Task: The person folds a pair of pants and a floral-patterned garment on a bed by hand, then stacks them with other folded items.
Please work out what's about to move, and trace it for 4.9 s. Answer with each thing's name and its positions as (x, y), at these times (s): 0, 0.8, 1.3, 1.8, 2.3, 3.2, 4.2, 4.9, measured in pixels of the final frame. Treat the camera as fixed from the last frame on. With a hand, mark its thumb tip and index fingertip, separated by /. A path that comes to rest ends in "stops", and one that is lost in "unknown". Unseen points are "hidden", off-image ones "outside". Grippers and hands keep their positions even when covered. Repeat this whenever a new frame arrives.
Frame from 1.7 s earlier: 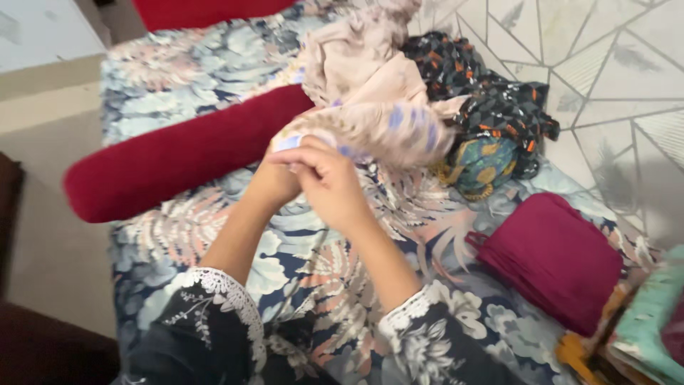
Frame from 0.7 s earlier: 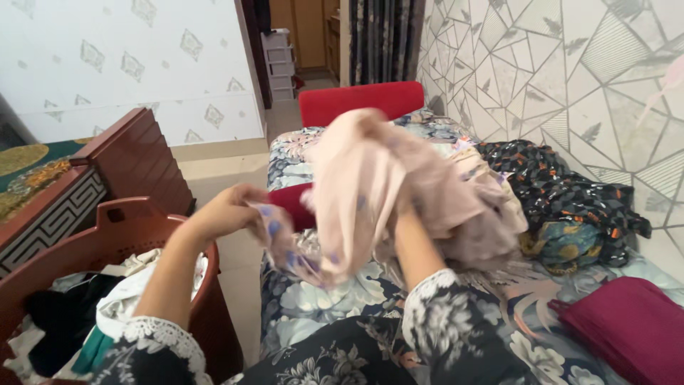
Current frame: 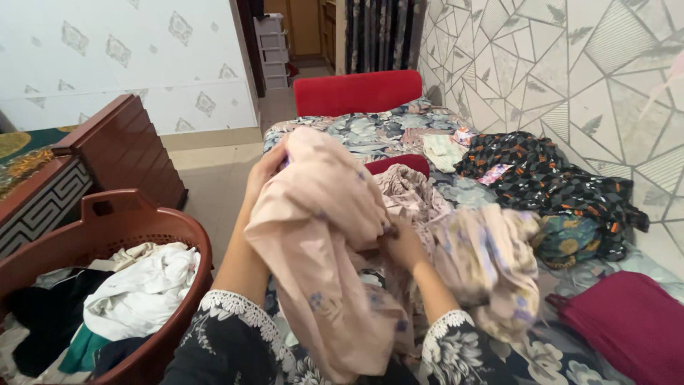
peach floral tunic: (326, 246) (329, 202) (312, 239) (332, 320) (331, 332) (318, 344) (324, 245) (461, 154)
pale mauve patterned garment: (406, 198) (406, 198) (391, 220) (385, 216) (362, 209) (496, 167) (497, 156) (497, 156)
peach cloth with blue floral border: (486, 262) (507, 267) (507, 267) (507, 267) (452, 233) (510, 267) (548, 185) (548, 185)
left hand: (278, 147)/(295, 137) (323, 120)/(332, 116) (205, 115)/(250, 105) (310, 264)/(301, 262) (309, 285)/(307, 282) (303, 296)/(285, 272) (303, 163)/(312, 159) (321, 119)/(331, 122)
right hand: (382, 240)/(380, 221) (366, 120)/(383, 77) (394, 224)/(417, 194) (422, 309)/(428, 259) (380, 247)/(392, 221) (486, 190)/(482, 150) (380, 238)/(383, 200) (512, 69)/(519, 64)

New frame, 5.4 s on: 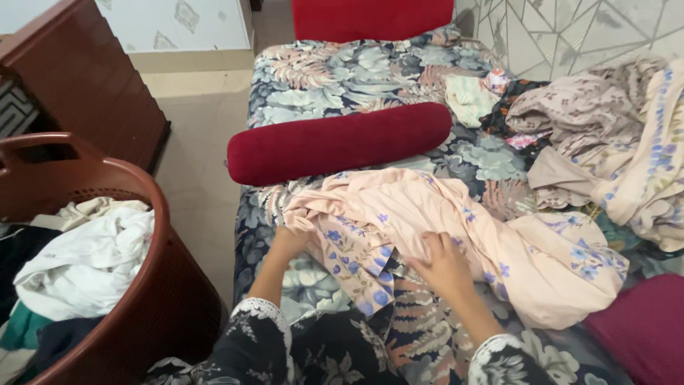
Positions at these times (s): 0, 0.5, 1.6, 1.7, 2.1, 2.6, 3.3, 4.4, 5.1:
peach floral tunic: (433, 225) (410, 197) (421, 278) (418, 273) (307, 206) (351, 203) (335, 207) (358, 159) (325, 196)
left hand: (315, 236)/(294, 232) (201, 142)/(202, 138) (303, 250)/(290, 258) (325, 247)/(311, 258) (164, 176)/(157, 167) (287, 243)/(254, 208) (254, 242)/(251, 238) (161, 100)/(161, 97) (204, 147)/(205, 131)
right hand: (407, 260)/(423, 236) (462, 195)/(464, 191) (559, 282)/(538, 272) (519, 263)/(510, 249) (539, 253)/(555, 256) (483, 203)/(476, 200) (408, 242)/(403, 221) (621, 155)/(638, 131) (452, 269)/(454, 257)

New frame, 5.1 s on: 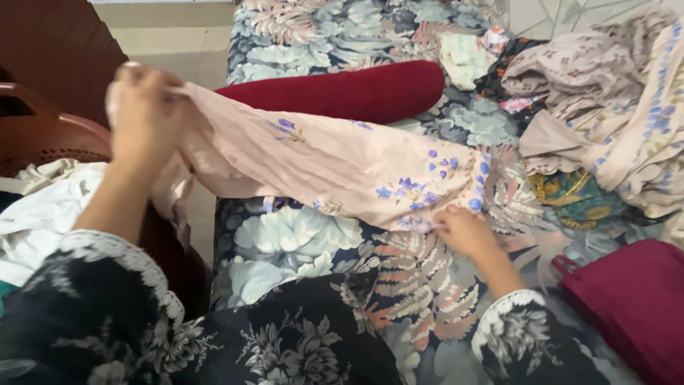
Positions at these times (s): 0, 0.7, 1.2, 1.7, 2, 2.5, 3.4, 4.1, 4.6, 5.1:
peach floral tunic: (310, 160) (330, 169) (335, 168) (344, 161) (364, 173) (343, 179) (334, 183) (338, 181) (364, 145) (388, 145)
left hand: (175, 105)/(176, 88) (416, 238)/(423, 225) (486, 204)/(480, 203) (532, 171)/(523, 164) (424, 194)/(418, 180) (296, 227)/(297, 218) (196, 195)/(191, 190) (168, 171)/(168, 167) (183, 108)/(181, 90) (192, 49)/(233, 79)
right hand: (437, 233)/(440, 222) (458, 201)/(454, 182) (506, 159)/(505, 149) (538, 173)/(527, 160) (643, 132)/(646, 122) (511, 178)/(504, 173) (479, 280)/(466, 268) (490, 293)/(488, 282) (630, 140)/(623, 130) (678, 82)/(649, 89)

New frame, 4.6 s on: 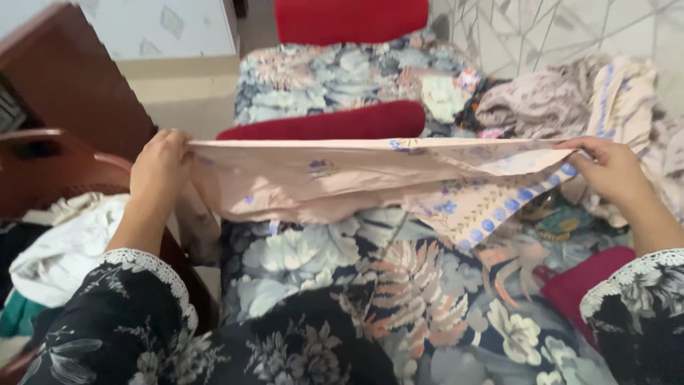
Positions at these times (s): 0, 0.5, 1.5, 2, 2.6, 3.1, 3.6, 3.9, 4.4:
peach floral tunic: (347, 176) (370, 175) (416, 184) (411, 222) (364, 223) (327, 219) (329, 235) (309, 221) (302, 238)
left hand: (190, 154)/(188, 139) (199, 106)/(233, 127) (123, 196)/(118, 175) (184, 220)/(178, 229) (230, 222)/(229, 210) (213, 274)/(209, 286) (237, 237)/(236, 241) (227, 221)/(228, 224) (234, 193)/(236, 203)
right hand: (566, 158)/(560, 151) (595, 110)/(576, 116) outside unknown

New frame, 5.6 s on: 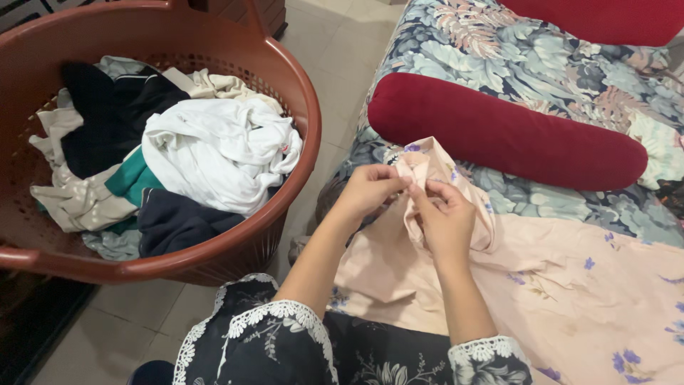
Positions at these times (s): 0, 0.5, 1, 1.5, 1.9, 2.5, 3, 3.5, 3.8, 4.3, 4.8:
peach floral tunic: (497, 273) (495, 279) (511, 279) (507, 281) (504, 283) (498, 284) (510, 285) (539, 260) (658, 202) outside outside
left hand: (409, 179)/(400, 187) (408, 175)/(404, 188) (384, 161)/(377, 171) (379, 158)/(375, 172) (373, 160)/(378, 169) (379, 165)/(394, 168) (388, 188)/(387, 194) (428, 127)/(429, 140) outside outside unknown
right hand: (415, 188)/(421, 184) (412, 197)/(416, 178) (395, 242)/(403, 218) (397, 242)/(406, 232) (378, 227)/(383, 224) (375, 222)/(386, 221) (399, 208)/(398, 202) (550, 210)/(581, 188) outside outside outside

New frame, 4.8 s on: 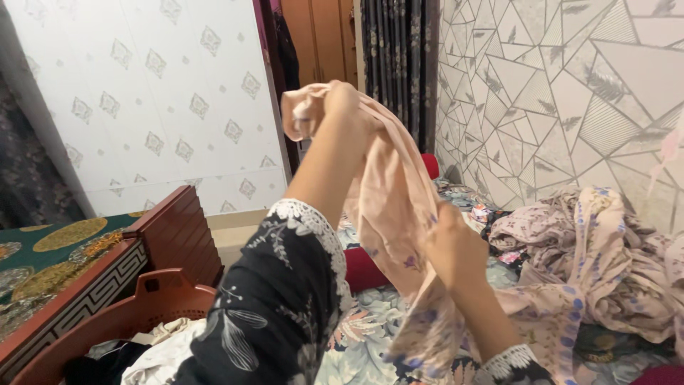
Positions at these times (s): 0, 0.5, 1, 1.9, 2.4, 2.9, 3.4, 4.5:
peach floral tunic: (401, 214) (390, 223) (376, 221) (354, 231) (284, 253) (233, 298) (229, 310) (362, 289)
left hand: (334, 82)/(348, 87) (321, 59)/(335, 77) (278, 74)/(290, 86) (240, 141)/(255, 143) (196, 126)/(221, 134) (134, 165)/(165, 169) (122, 187)/(143, 195) (291, 265)/(291, 253)
right hand: (434, 230)/(441, 214) (479, 297)/(474, 276) (475, 283)/(478, 286) (622, 285)/(595, 262) (328, 323)/(327, 307) (350, 304)/(348, 292) (317, 331)/(317, 324) (348, 214)/(353, 209)

